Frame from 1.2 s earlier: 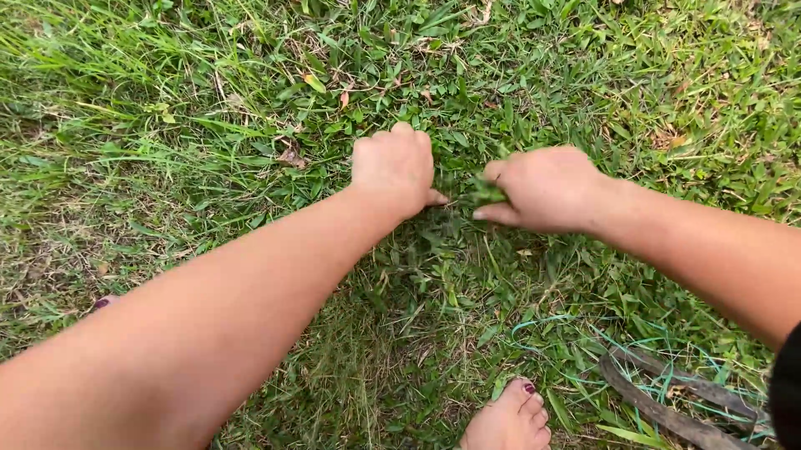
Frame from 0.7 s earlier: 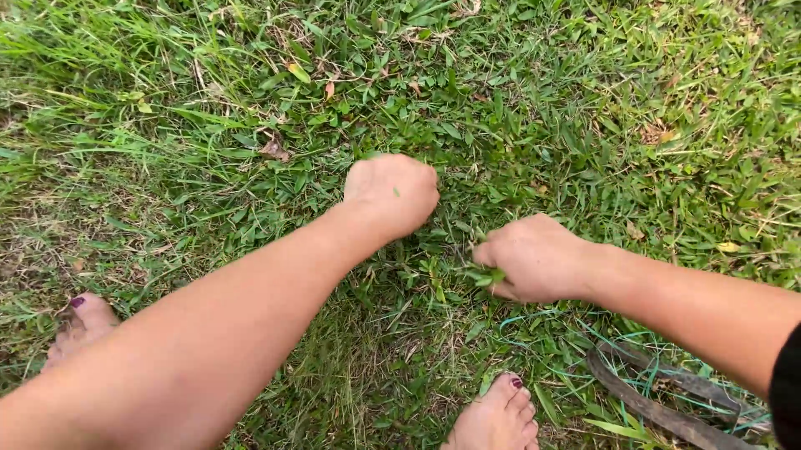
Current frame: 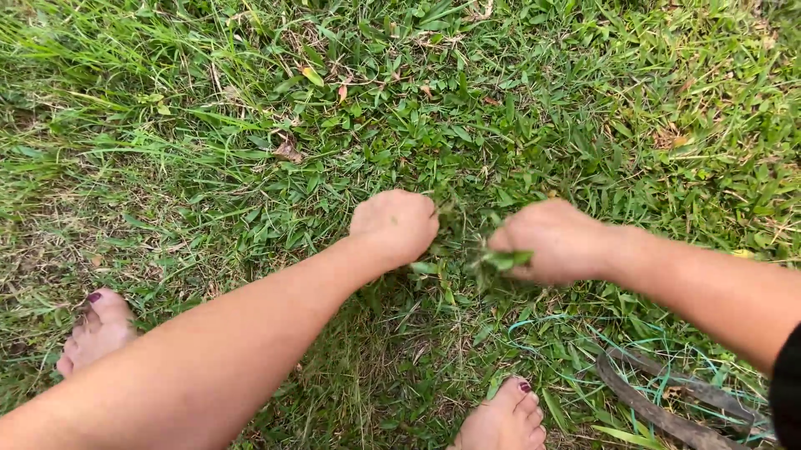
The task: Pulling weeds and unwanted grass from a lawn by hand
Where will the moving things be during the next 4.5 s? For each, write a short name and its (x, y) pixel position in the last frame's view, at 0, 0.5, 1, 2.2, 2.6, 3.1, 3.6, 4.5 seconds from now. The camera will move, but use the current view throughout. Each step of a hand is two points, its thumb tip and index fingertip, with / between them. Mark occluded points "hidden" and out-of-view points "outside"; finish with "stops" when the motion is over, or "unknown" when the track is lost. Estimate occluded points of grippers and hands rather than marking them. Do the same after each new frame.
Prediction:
bunch of green weeds and grass: (503, 261) (583, 143) (512, 234) (519, 136) (481, 250) (504, 138) (499, 193) (501, 114)
left hand: (438, 230)/(425, 243) (490, 186)/(468, 158) (472, 235)/(461, 239) (454, 132)/(456, 148) (432, 211)/(415, 225) (402, 159)/(401, 172) (497, 97)/(454, 75) (483, 97)/(460, 85)
right hand: (517, 266)/(521, 265) (572, 166)/(610, 164) (524, 240)/(529, 239) (529, 151)/(536, 140) (490, 257)/(489, 242) (532, 134)/(520, 138) (510, 200)/(529, 202) (504, 125)/(514, 120)

